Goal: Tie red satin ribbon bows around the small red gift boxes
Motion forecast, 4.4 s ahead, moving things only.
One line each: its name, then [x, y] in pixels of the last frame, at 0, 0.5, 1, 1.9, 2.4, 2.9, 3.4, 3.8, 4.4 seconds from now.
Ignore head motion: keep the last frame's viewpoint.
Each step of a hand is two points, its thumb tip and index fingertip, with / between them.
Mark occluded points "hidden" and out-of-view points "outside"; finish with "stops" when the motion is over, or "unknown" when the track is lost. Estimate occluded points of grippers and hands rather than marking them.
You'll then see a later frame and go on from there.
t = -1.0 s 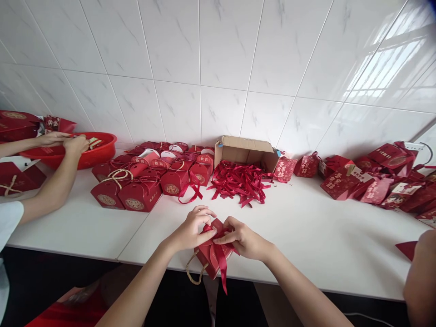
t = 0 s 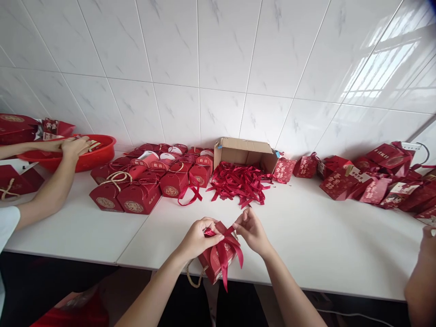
small red gift box with rope handle: [216, 255] [216, 257] [218, 259] [219, 258] [220, 255] [222, 256] [221, 255] [221, 253] [296, 217]
red satin ribbon: [225, 237] [224, 239] [226, 241] [226, 243] [226, 241] [228, 243] [225, 244] [225, 245] [298, 208]
left hand: [223, 237]/[215, 239] [221, 236]/[221, 239] [224, 240]/[221, 243] [222, 243]/[219, 241] [222, 236]/[222, 235] [225, 241]/[216, 249] [215, 234]/[214, 221] [186, 233]/[184, 229] [188, 236]/[186, 232]
right hand: [233, 223]/[245, 222] [235, 227]/[236, 233] [231, 226]/[236, 235] [233, 227]/[238, 236] [235, 227]/[239, 236] [235, 227]/[240, 236] [253, 222]/[241, 228] [216, 302]/[253, 249] [278, 233]/[302, 227]

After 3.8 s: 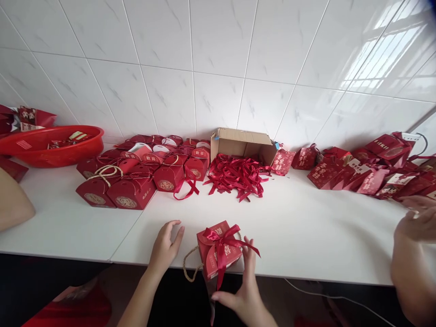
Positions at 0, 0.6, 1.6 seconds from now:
small red gift box with rope handle: [219, 250] [295, 211] [366, 197]
red satin ribbon: [222, 240] [297, 201] hidden
left hand: [182, 229]/[180, 224] [184, 232]/[182, 227] [152, 189]/[130, 182]
right hand: [214, 297]/[251, 244] [276, 226]/[300, 220] [288, 234]/[299, 231]

